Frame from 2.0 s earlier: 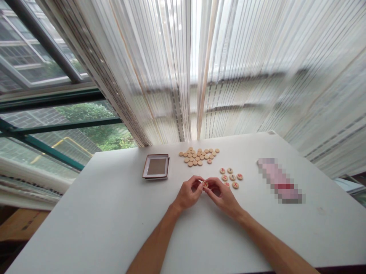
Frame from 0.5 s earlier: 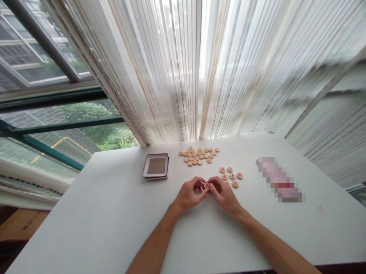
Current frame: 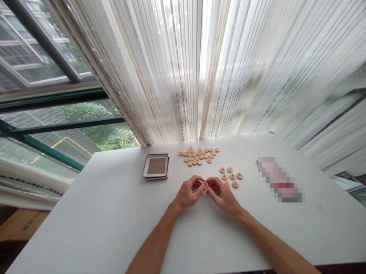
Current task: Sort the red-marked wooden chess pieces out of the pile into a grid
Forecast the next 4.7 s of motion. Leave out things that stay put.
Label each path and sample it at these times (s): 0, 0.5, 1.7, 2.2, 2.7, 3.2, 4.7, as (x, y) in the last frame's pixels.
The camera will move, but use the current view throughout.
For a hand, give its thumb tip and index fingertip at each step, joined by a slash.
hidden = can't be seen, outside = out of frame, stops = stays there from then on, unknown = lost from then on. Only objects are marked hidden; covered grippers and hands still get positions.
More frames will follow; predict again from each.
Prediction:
round wooden chess piece with red character: (205, 185) (205, 185) (205, 185) (206, 186) (206, 185) (205, 184) (223, 166)
left hand: (206, 186)/(205, 182) (206, 184)/(204, 183) (207, 190)/(206, 183) (207, 194)/(207, 186) (207, 190)/(206, 183) (206, 186)/(205, 182) (203, 182)/(204, 179)
right hand: (207, 187)/(206, 184) (206, 189)/(205, 184) (207, 186)/(206, 184) (207, 185)/(208, 187) (208, 187)/(206, 183) (206, 188)/(206, 183) (222, 167)/(221, 165)

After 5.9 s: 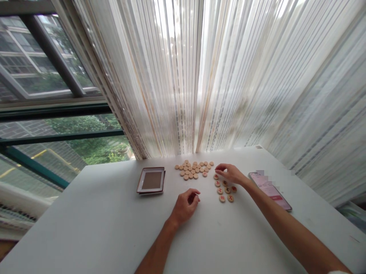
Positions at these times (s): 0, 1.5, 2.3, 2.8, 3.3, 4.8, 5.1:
round wooden chess piece with red character: (205, 174) (204, 178) (199, 197) (199, 198) (199, 198) (201, 194) (201, 194)
right hand: (217, 171)/(216, 172) (204, 178)/(204, 177) (200, 200)/(199, 194) (201, 200)/(200, 194) (201, 201)/(201, 195) (203, 198)/(201, 194) (202, 198)/(201, 194)

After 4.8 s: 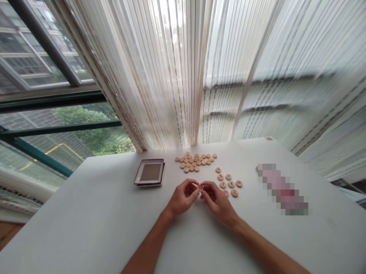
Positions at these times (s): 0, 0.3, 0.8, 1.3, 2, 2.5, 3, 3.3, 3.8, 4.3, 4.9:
small white cotton swab: (196, 186) (196, 185) (195, 186) (195, 185) (196, 187) (197, 188) (199, 194) (200, 194) (197, 188) hidden hidden
left hand: (200, 192)/(199, 186) (200, 192)/(199, 185) (201, 191)/(200, 186) (200, 190)/(200, 185) (201, 189)/(199, 190) (201, 193)/(200, 187) (204, 198)/(204, 191) (205, 200)/(205, 194) (203, 194)/(202, 189) stops
right hand: (202, 192)/(201, 187) (202, 192)/(201, 188) (201, 191)/(200, 188) (202, 191)/(200, 187) (200, 196)/(199, 190) (202, 194)/(202, 189) (202, 193)/(204, 193) (204, 191)/(206, 195) (203, 196)/(202, 190) (199, 201)/(202, 197) (202, 195)/(202, 191)

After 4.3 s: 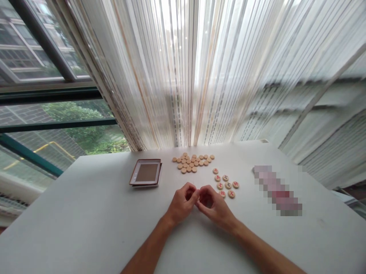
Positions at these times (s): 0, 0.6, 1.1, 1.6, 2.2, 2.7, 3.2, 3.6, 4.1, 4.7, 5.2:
round wooden chess piece with red character: (198, 195) (199, 192) (200, 192) (198, 191) (199, 193) (200, 194) (199, 192) (200, 195) (225, 205) stops
small white cotton swab: hidden hidden (196, 190) (193, 189) (194, 192) (198, 195) (197, 196) (198, 198) (194, 196) stops
right hand: (196, 201)/(199, 197) (199, 194)/(199, 191) (202, 190)/(201, 191) (201, 194)/(199, 192) (200, 196)/(199, 191) (204, 194)/(200, 194) (203, 196)/(198, 187) (203, 198)/(198, 190) (227, 208)/(224, 205) (226, 202)/(227, 203) (226, 208)/(225, 206)

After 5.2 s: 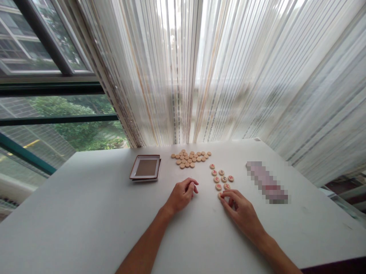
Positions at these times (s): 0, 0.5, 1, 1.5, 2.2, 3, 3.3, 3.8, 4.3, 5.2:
round wooden chess piece with dark character: (192, 165) (192, 165) (192, 165) (192, 165) (193, 164) (201, 199) (206, 235) (200, 199) (201, 182) (202, 179)
small white cotton swab: (193, 190) (193, 190) (194, 191) hidden hidden hidden hidden (186, 184) (196, 181) (197, 180)
left hand: (195, 183)/(198, 185) (195, 183)/(199, 186) (195, 183)/(199, 186) (197, 185)/(198, 187) (197, 167)/(197, 166) (200, 190)/(203, 187) (196, 188)/(201, 186) (193, 180)/(196, 180) (201, 184)/(200, 181) (200, 184)/(198, 177)
right hand: (222, 199)/(221, 197) (224, 198)/(223, 197) (236, 180)/(234, 178) (233, 156)/(229, 158) (228, 158)/(226, 160) (208, 188)/(205, 183) (208, 205)/(205, 202) (201, 205)/(197, 203) (204, 186)/(201, 184) (207, 184)/(203, 181)

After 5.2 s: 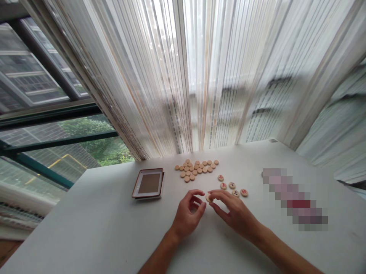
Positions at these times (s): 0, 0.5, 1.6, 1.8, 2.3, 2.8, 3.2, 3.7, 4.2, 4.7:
small white cotton swab: (202, 198) hidden (204, 209) (206, 209) (209, 205) (206, 204) (205, 205) (207, 209) (206, 205) (202, 201)
left hand: (206, 204)/(204, 194) (206, 207)/(209, 201) (205, 202)/(208, 199) (206, 202)/(206, 202) (208, 205)/(208, 197) (209, 206)/(207, 197) (210, 207)/(210, 199) (210, 211)/(212, 202) (208, 206)/(208, 196) (208, 206)/(206, 201)
right hand: (214, 204)/(210, 200) (211, 206)/(208, 202) (212, 211)/(209, 206) (211, 211)/(210, 206) (214, 207)/(209, 200) (214, 204)/(209, 200) (213, 204)/(211, 204) (214, 202)/(212, 205) (213, 206)/(206, 198) (211, 210)/(207, 205)

